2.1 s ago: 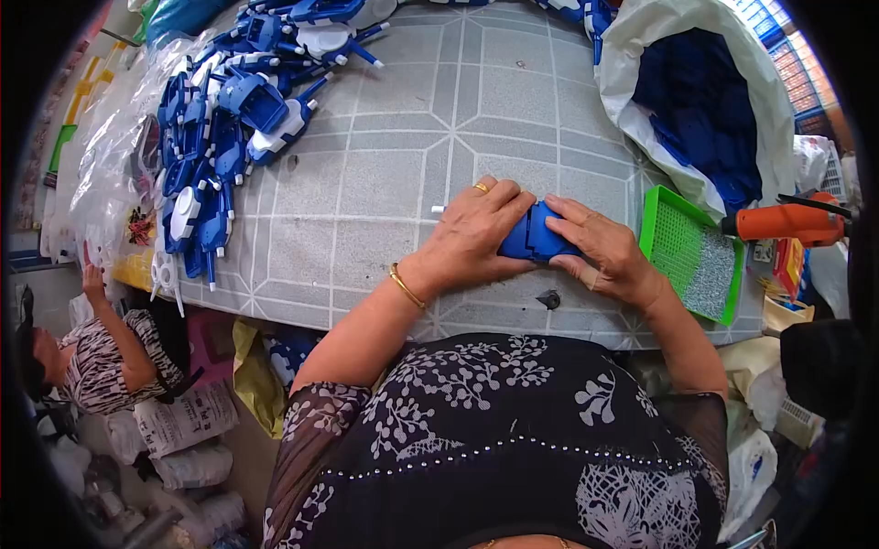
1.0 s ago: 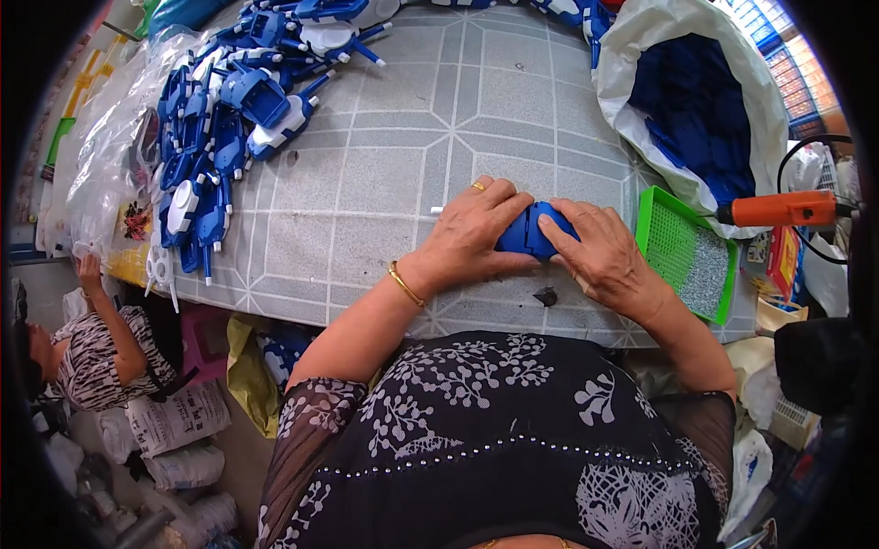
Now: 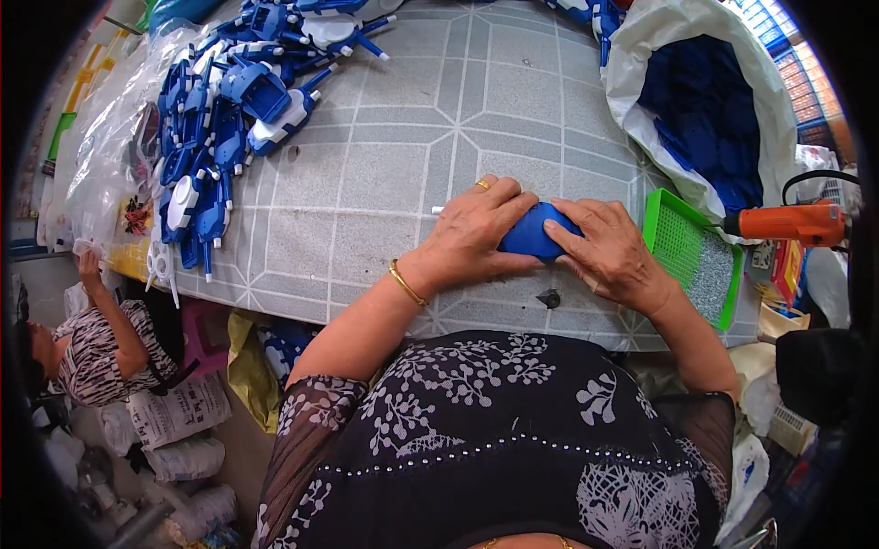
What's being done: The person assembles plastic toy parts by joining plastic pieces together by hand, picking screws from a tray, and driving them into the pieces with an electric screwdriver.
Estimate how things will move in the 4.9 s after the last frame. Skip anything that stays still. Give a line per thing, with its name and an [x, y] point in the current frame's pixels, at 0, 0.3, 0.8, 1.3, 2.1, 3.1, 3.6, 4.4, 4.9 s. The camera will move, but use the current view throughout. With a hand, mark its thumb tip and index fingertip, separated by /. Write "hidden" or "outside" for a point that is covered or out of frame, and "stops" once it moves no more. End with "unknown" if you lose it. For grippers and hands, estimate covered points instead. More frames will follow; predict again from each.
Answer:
orange electric screwdriver: [787, 224] [787, 224] [787, 224] [786, 215] [762, 198] [771, 208] [755, 198] [736, 237] [754, 187]
blue and white toy body: [511, 231] [515, 226] [510, 226] [510, 221] [513, 220] [515, 221] [514, 220] [508, 214] [276, 361]
blue plastic cover: [545, 231] [547, 227] [536, 229] [534, 226] [537, 226] [539, 222] [539, 222] [536, 215] [285, 351]
left hand: [530, 265]/[535, 204] [536, 270]/[540, 198] [525, 261]/[529, 199] [525, 255]/[532, 196] [526, 254]/[532, 195] [528, 250]/[534, 193] [529, 251]/[537, 192] [532, 247]/[527, 192] [293, 362]/[269, 348]
right hand: [568, 260]/[549, 222] [572, 253]/[570, 204] [739, 261]/[769, 270] [747, 183]/[751, 184] [707, 161]/[709, 172] [659, 180]/[674, 179] [638, 178]/[657, 173] [626, 196]/[632, 190] [716, 166]/[741, 153]

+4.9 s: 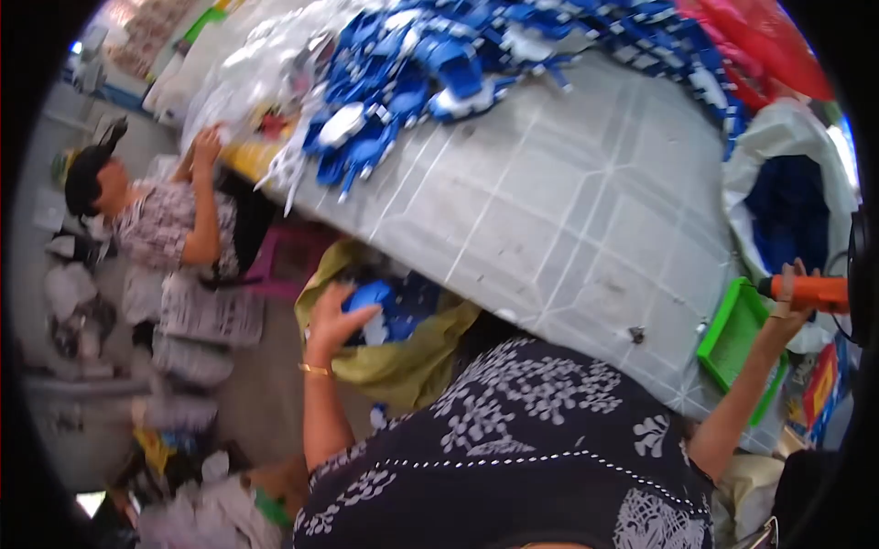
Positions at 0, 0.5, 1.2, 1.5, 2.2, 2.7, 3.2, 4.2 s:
blue and white toy body: hidden hidden [623, 78] [627, 186] [652, 251] [657, 257] [658, 244] [645, 247]
blue plastic cover: hidden hidden hidden hidden hidden [781, 205] [668, 227] [674, 260]
left hand: [375, 312]/[355, 291] [420, 222]/[401, 202] [491, 251]/[475, 219] [517, 248]/[507, 212] [632, 259]/[664, 223] [646, 289]/[672, 242] [657, 196]/[665, 183] [642, 280]/[663, 228]
right hand: [790, 272]/[812, 269] [686, 142]/[689, 125] [648, 114]/[640, 79] [660, 191]/[631, 159] [745, 188]/[758, 179] [783, 215]/[783, 213] [679, 232]/[674, 201] [673, 289]/[683, 249]

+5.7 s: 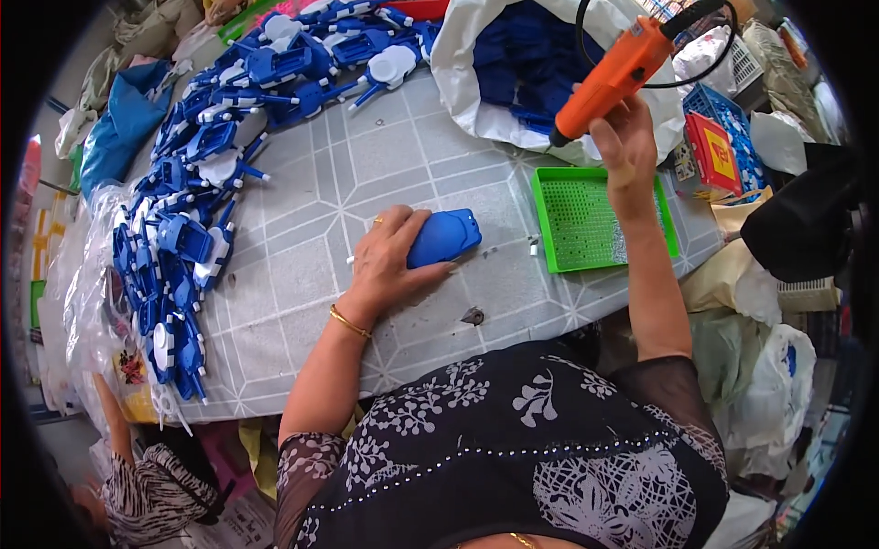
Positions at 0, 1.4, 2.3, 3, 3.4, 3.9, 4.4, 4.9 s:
orange electric screwdriver: [611, 80] [617, 114] [543, 119] [518, 135] [510, 128] [465, 392] [233, 515] [233, 515]
blue and white toy body: [420, 243] [416, 247] [419, 244] [420, 245] [418, 240] [259, 374] hidden hidden
blue plastic cover: [445, 236] [439, 241] [442, 237] [443, 238] [441, 233] [272, 355] hidden hidden
left hand: [442, 268]/[428, 216] [438, 273]/[425, 218] [442, 267]/[422, 217] [444, 267]/[425, 218] [445, 264]/[426, 211] [306, 376]/[255, 341] [334, 466]/[289, 449] [414, 527]/[420, 526]
right hand: [594, 119]/[607, 77] [551, 129]/[566, 123] [502, 145]/[515, 143] [474, 166]/[492, 156] [458, 172]/[482, 168] [573, 123]/[586, 111] [537, 188]/[554, 174] [238, 237]/[250, 224]

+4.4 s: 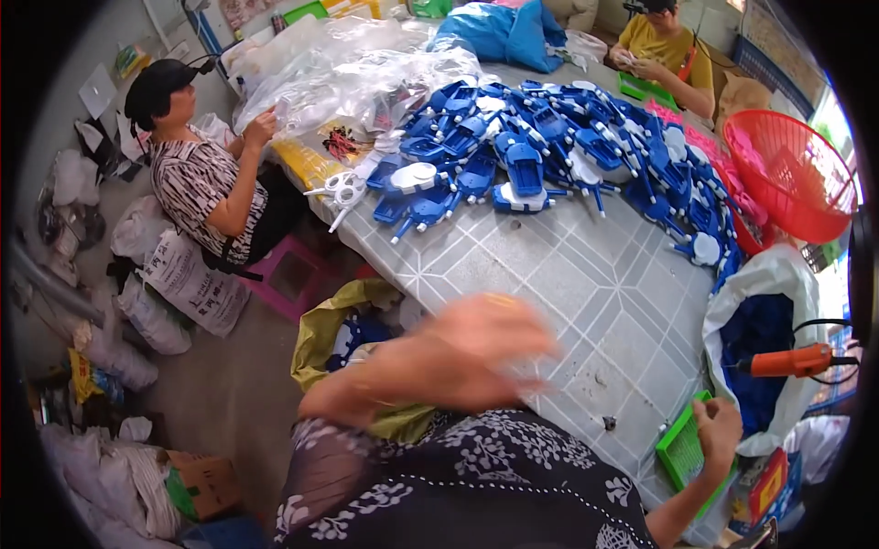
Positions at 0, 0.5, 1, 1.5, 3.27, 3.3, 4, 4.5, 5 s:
orange electric screwdriver: [790, 362] [790, 362] [790, 362] [790, 362] [790, 362] [790, 362] [801, 389] [800, 372] [801, 372]
blue and white toy body: [523, 167] [523, 167] [551, 227] [638, 363] [639, 346] [640, 346] [647, 353] stops
left hand: [533, 397]/[545, 358] [602, 470]/[620, 469] [525, 297]/[539, 244] [618, 385]/[637, 352] [623, 382]/[654, 338] [625, 382]/[655, 337] [624, 375]/[652, 344] stops
right hand: [699, 403]/[710, 406] [564, 216]/[571, 220] [558, 242]/[564, 242] [724, 335]/[729, 325] [643, 389]/[657, 360] [644, 389]/[657, 360] [784, 400]/[797, 403] [750, 388]/[750, 395] [744, 391]/[742, 399]

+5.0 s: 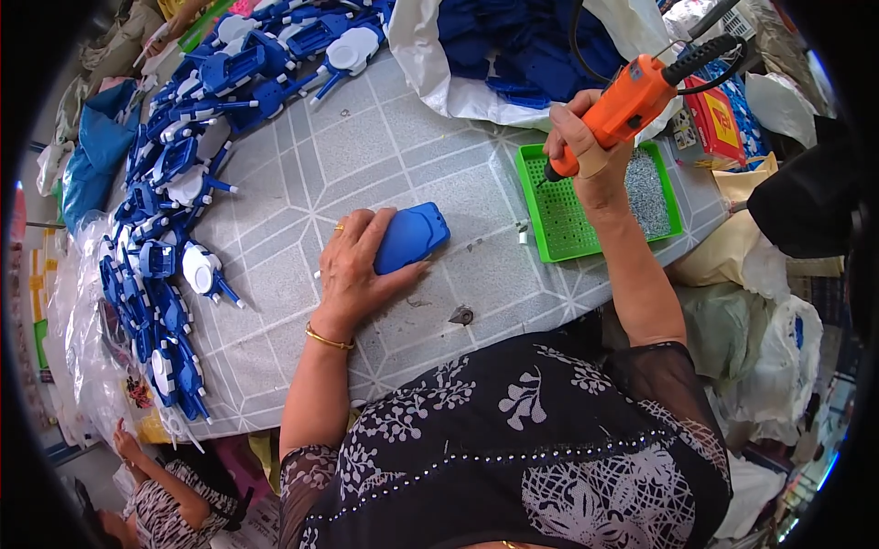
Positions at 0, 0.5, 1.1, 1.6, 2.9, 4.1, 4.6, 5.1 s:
orange electric screwdriver: [618, 113] [642, 111] [523, 113] [503, 118] [558, 99] [674, 78] stops
blue and white toy body: [389, 244] [389, 245] [395, 245] [395, 246] [337, 256] hidden hidden hidden
blue plastic cover: [412, 236] [412, 236] [417, 234] [418, 234] [360, 239] hidden hidden hidden
blue and white toy body: [202, 270] [202, 270] [202, 270] [202, 270] [202, 270] [275, 242] [332, 236] [356, 222]
left hand: [417, 267]/[394, 214] [419, 268]/[394, 214] [424, 264]/[399, 213] [426, 265]/[400, 213] [372, 278]/[331, 232] [300, 227]/[261, 235] [367, 248]/[331, 214] [363, 234]/[353, 209]
right hand: [552, 109]/[564, 117] [575, 101]/[589, 107] [451, 133]/[469, 143] [433, 144]/[456, 148] [483, 118]/[504, 115] [501, 46]/[503, 15] [491, 46]/[489, 30] [495, 56]/[491, 34]

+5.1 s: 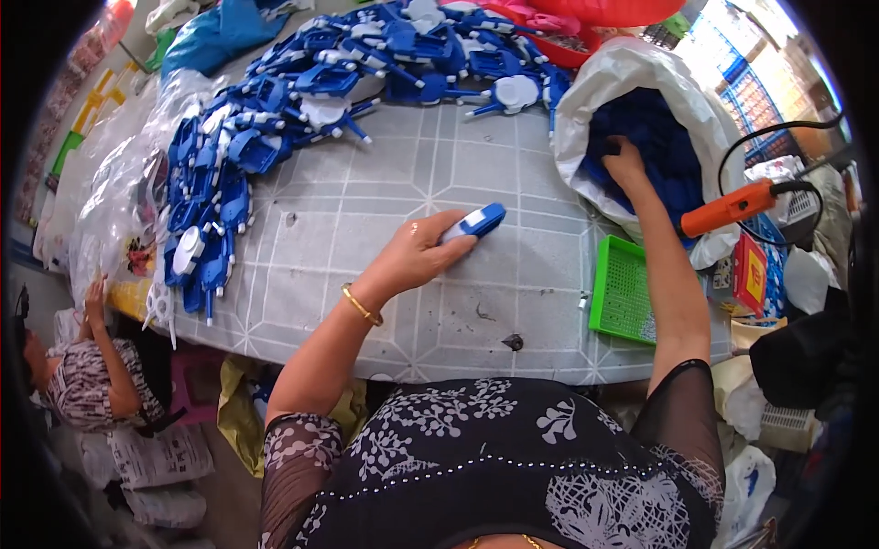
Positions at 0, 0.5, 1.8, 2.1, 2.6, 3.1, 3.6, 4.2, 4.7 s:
orange electric screwdriver: [728, 209] [728, 209] [728, 209] [728, 209] [728, 209] [728, 209] [728, 209] [728, 209] [730, 230]
blue and white toy body: [470, 226] [448, 216] [453, 237] [453, 240] [452, 240] [452, 240] [451, 240] [458, 238] [467, 251]
blue plastic cover: [607, 148] [596, 160] [492, 229] [488, 235] [487, 235] [488, 236] [487, 236] [481, 239] [485, 252]
left hand: [470, 239]/[465, 216] [472, 226]/[455, 192] [468, 263]/[467, 202] [468, 265]/[469, 205] [467, 265]/[469, 208] [467, 266]/[468, 206] [467, 267]/[468, 206] [472, 269]/[476, 212] [476, 278]/[483, 229]
right hand: [606, 155]/[610, 136] [605, 163]/[603, 146] [507, 253]/[498, 215] [503, 261]/[491, 226] [505, 262]/[487, 229] [505, 261]/[487, 229] [506, 262]/[487, 228] [504, 265]/[482, 230] [729, 240]/[761, 245]

